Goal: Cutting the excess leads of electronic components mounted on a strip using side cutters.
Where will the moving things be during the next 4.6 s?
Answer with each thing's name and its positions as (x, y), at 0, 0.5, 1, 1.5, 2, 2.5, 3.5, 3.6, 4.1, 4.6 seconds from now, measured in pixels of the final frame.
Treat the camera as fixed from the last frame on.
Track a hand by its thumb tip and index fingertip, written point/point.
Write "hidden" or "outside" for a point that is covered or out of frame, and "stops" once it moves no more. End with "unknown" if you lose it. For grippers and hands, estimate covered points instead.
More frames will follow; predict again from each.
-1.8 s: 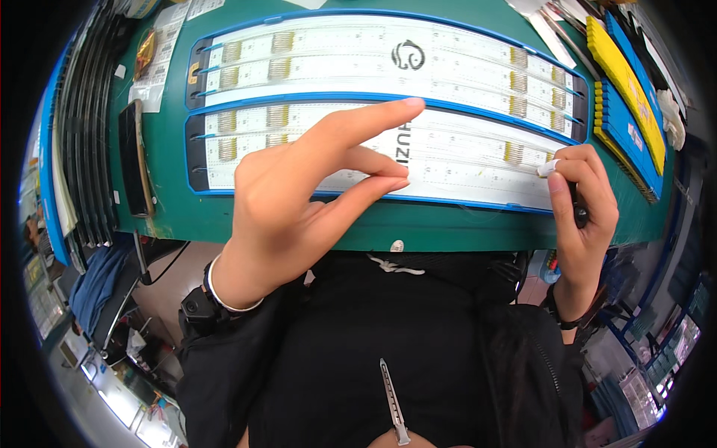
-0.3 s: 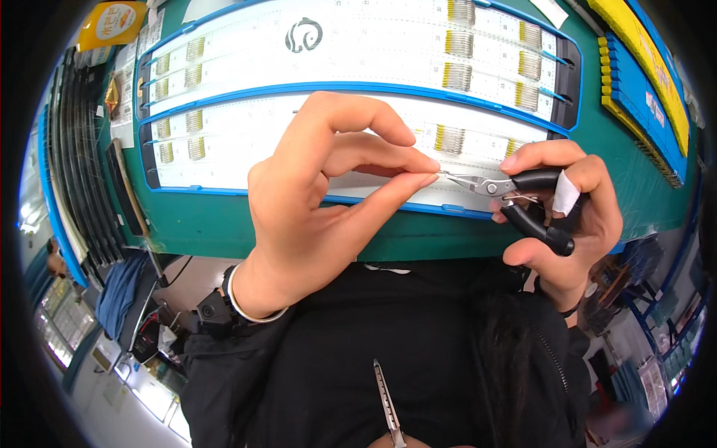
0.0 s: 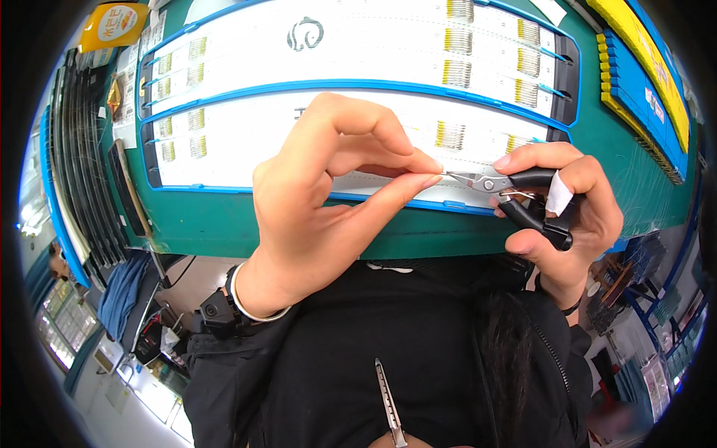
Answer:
small yellow-tipped metal hook with thin line: (444, 174) (454, 187) (459, 186) (459, 186) (445, 186) stops
left hand: (414, 171)/(393, 135) (403, 250)/(419, 193) (413, 251)/(421, 189) unknown
right hand: (492, 253)/(553, 197) (538, 198)/(562, 212) (540, 195)/(560, 213) (547, 195)/(564, 217) (532, 196)/(554, 215) (529, 202)/(558, 214) (528, 209)/(557, 219) (536, 208)/(564, 215) (537, 204)/(562, 210) (536, 212)/(569, 208)

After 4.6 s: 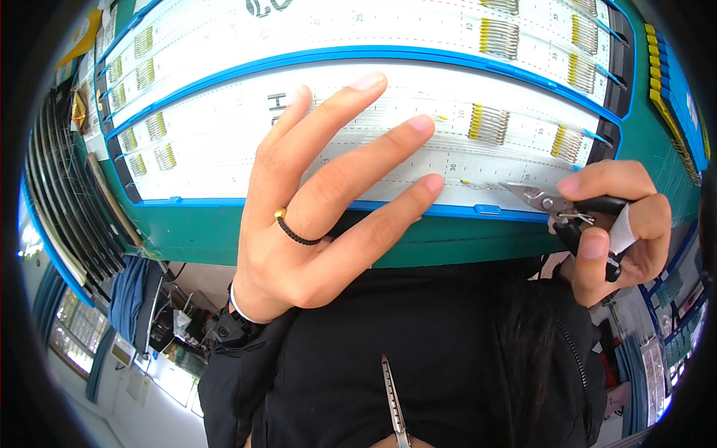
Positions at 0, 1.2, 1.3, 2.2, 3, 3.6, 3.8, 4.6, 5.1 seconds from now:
black-handled side cutters: (567, 211) (550, 214) (552, 216) (554, 226) (566, 217) (561, 217) (560, 215) (559, 212) (562, 227)
right hand: (581, 240)/(612, 233) (575, 221)/(594, 245) (575, 225)/(594, 247) (565, 257)/(596, 254) (589, 233)/(614, 236) (581, 249)/(609, 237) (580, 248)/(609, 237) (524, 287)/(599, 244) (548, 254)/(606, 255)

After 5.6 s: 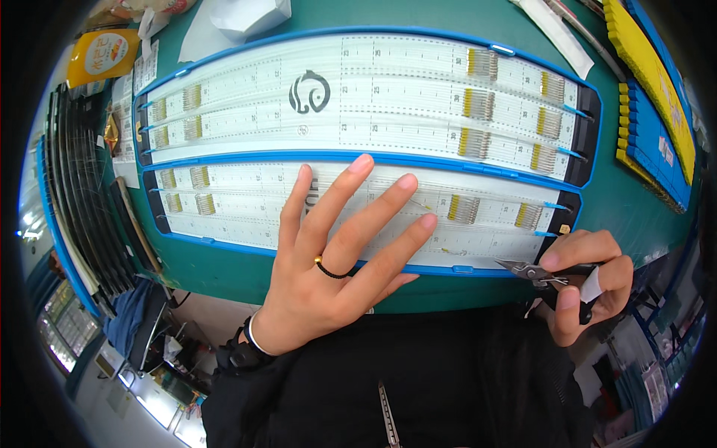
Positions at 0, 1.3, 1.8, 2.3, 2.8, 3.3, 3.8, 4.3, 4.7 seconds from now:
black-handled side cutters: (548, 281) (572, 251) (587, 230) (587, 232) (569, 258) (551, 264) (554, 262) (553, 268) (521, 268)
left hand: (389, 277)/(416, 225) (405, 277)/(441, 226) (419, 286)/(441, 233) (421, 280)/(443, 235) (406, 270)/(432, 242) (389, 261)/(417, 258) (393, 261)/(427, 259) (395, 260)/(426, 257) (391, 253)/(428, 245)
right hand: (549, 293)/(581, 293) (590, 254)/(603, 257) (610, 237)/(611, 235) (606, 232)/(608, 234) (587, 264)/(592, 256) (566, 275)/(587, 277) (563, 279)/(589, 275) (573, 289)/(580, 278) (522, 304)/(557, 274)

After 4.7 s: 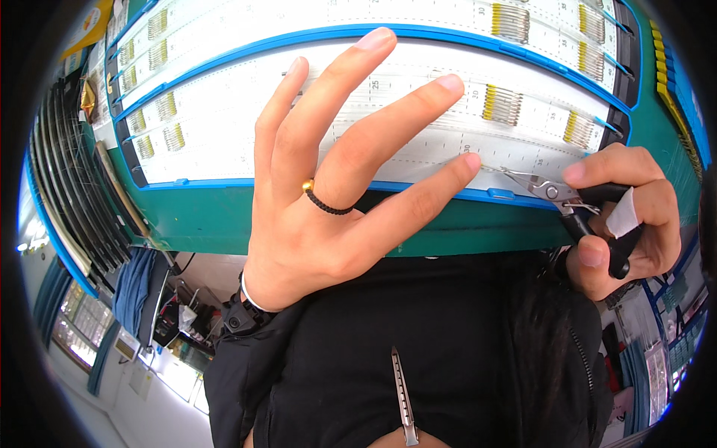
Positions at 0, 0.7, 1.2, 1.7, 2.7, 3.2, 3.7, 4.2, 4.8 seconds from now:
left hand: (405, 181)/(453, 167) (409, 185)/(464, 170) (407, 183)/(462, 170) (403, 187)/(449, 172) (402, 186)/(450, 173) (396, 200)/(424, 169) (398, 199)/(435, 179) (402, 193)/(441, 181) (406, 190)/(451, 178)
right hand: (578, 249)/(613, 214) (596, 232)/(614, 221) (600, 222)/(612, 219) (581, 229)/(606, 220) (584, 240)/(610, 219) (587, 241)/(612, 220) (590, 243)/(614, 219) stops

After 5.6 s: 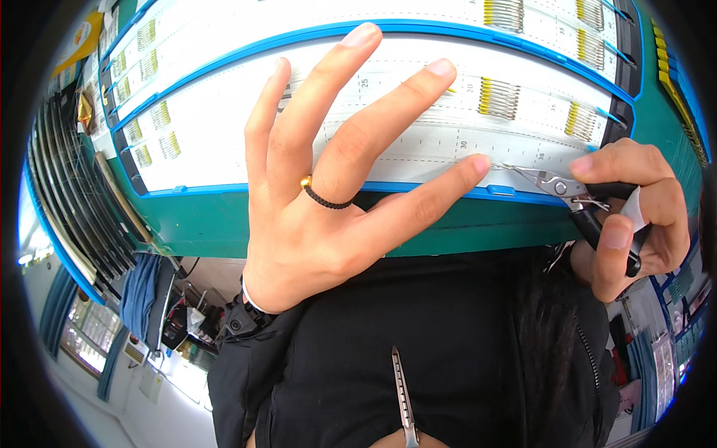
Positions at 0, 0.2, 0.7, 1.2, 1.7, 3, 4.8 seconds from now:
small yellow-tipped metal hook with thin line: (495, 166) (495, 163) (485, 162) (480, 161) (486, 162) stops
left hand: (405, 179)/(459, 165) (405, 178)/(460, 164) (399, 181)/(450, 165) (395, 186)/(442, 168) (404, 191)/(424, 153) unknown
right hand: (613, 218)/(623, 216) (612, 221)/(623, 218) (596, 230)/(616, 218) (593, 230)/(616, 216) (598, 241)/(623, 221) (602, 235)/(627, 207) (602, 226)/(627, 216)

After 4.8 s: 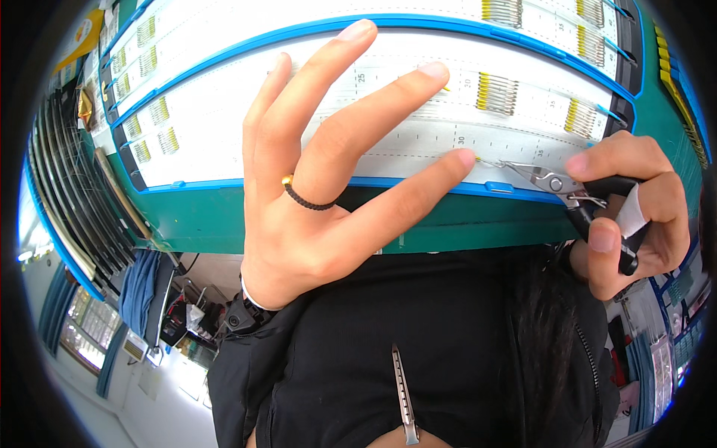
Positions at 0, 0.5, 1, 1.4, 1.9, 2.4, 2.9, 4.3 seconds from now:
black-handled side cutters: (576, 194) (573, 193) (578, 193) (579, 193) (575, 191) (577, 192) (620, 183) (631, 199)
left hand: (399, 186)/(448, 164) (407, 182)/(456, 162) (402, 171)/(458, 152) (397, 163)/(454, 160) (390, 190)/(436, 163) (392, 196)/(431, 156) (419, 142)/(409, 122) (355, 112)/(350, 109)
right hand: (598, 225)/(625, 216) (596, 221)/(618, 213) (602, 217)/(620, 216) (604, 215)/(620, 216) (597, 226)/(624, 219) (586, 229)/(615, 224) (642, 224)/(652, 211) (644, 206)/(657, 223)

